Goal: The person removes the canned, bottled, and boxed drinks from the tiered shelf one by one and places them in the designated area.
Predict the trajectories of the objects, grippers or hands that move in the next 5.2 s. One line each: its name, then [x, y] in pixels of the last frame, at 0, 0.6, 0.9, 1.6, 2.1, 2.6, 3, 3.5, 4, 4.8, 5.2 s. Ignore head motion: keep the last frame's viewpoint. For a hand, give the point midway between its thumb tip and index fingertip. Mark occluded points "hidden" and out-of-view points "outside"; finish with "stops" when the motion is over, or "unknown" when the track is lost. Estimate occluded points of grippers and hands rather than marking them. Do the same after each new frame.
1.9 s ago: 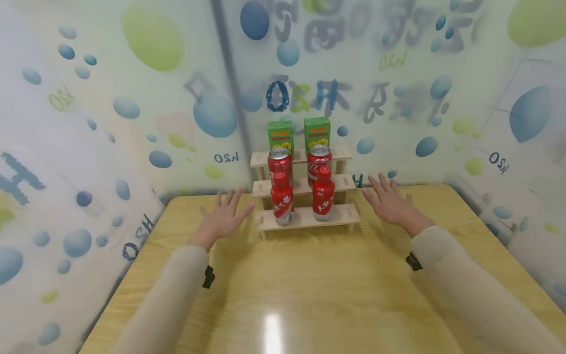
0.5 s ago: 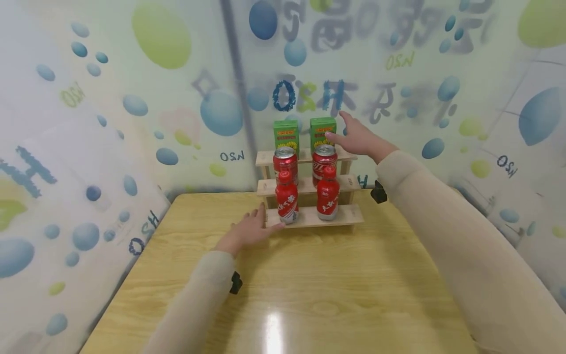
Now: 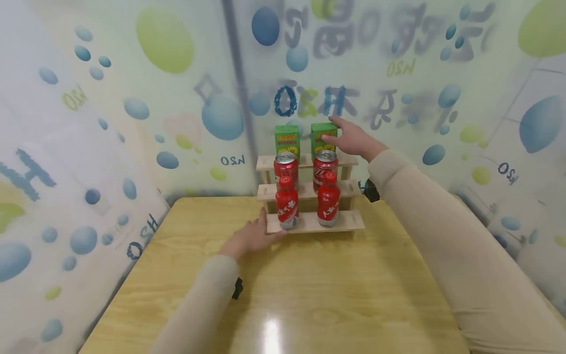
green drink carton: [324, 140] [335, 142] [357, 140] [384, 175] [380, 193] stops
green drink carton: [287, 143] [287, 143] [287, 143] [287, 143] [287, 143] [287, 143] [287, 143] [287, 143] [287, 142] [291, 133] [326, 115]
right hand: [321, 126] [333, 128] [356, 124] [383, 163] [379, 182] [381, 180] [357, 145] [300, 125] [288, 127] [291, 117] [330, 97]

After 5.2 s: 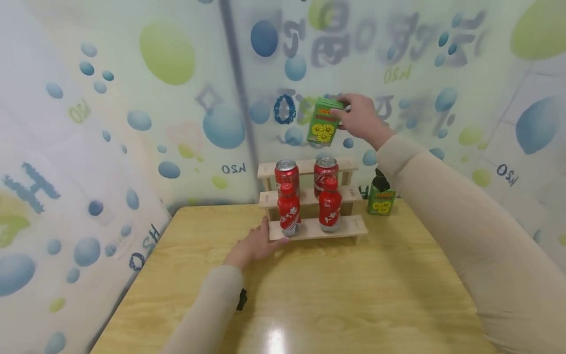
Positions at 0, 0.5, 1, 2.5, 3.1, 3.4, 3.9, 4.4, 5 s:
green drink carton: [325, 121] [398, 145] [418, 181] [421, 194] stops
red cola can: [325, 174] [325, 174] [325, 174] [325, 174] [325, 174] [326, 173] [326, 175] [335, 175] [366, 177]
right hand: [329, 103] [402, 129] [421, 167] [401, 149] [327, 149] [321, 160] [317, 165] [327, 167] [361, 163]

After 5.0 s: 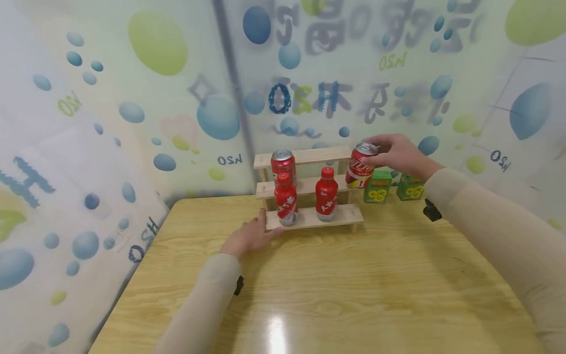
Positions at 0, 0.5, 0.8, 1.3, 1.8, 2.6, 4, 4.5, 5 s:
red cola can: [361, 166] [387, 181] [386, 195] [383, 201] [378, 207] stops
red cola can: [283, 167] [283, 167] [283, 167] [283, 167] [283, 167] [283, 167] [281, 166] [300, 140] [377, 129]
right hand: [357, 153] [384, 164] [384, 182] [381, 190] [374, 179] [290, 135] [273, 157] [296, 116] [373, 99]

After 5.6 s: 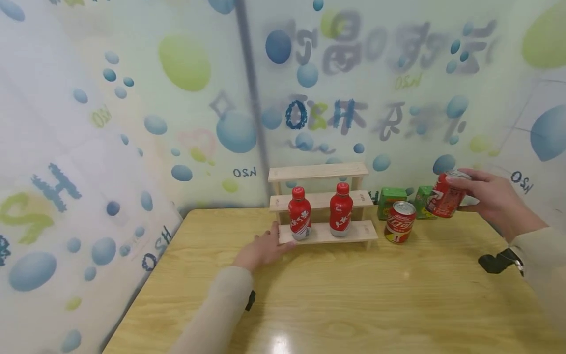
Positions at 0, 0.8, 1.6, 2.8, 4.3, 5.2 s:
red cola can: [447, 195] [442, 218] stops
red drink bottle: [341, 210] [341, 210] [341, 210] [363, 212] [419, 248] [420, 250]
right hand: [447, 171] [439, 201] [405, 181] [357, 205] [413, 240] [376, 190]

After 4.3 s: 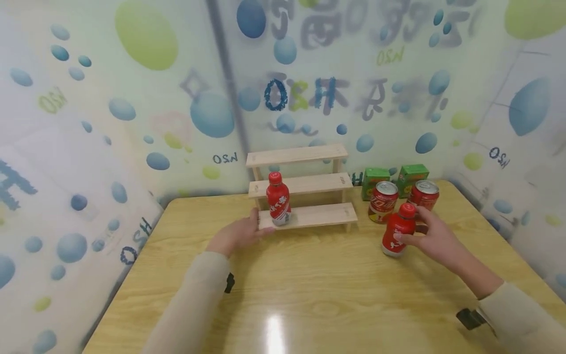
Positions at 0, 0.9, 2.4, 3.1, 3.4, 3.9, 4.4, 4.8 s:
red drink bottle: [279, 200] [279, 200] [330, 168] [464, 179] [465, 194] [454, 218] [451, 225] [448, 225]
right hand: [394, 222] [357, 174] [328, 157] [464, 162] [467, 178] [455, 204] [452, 213] [450, 213]

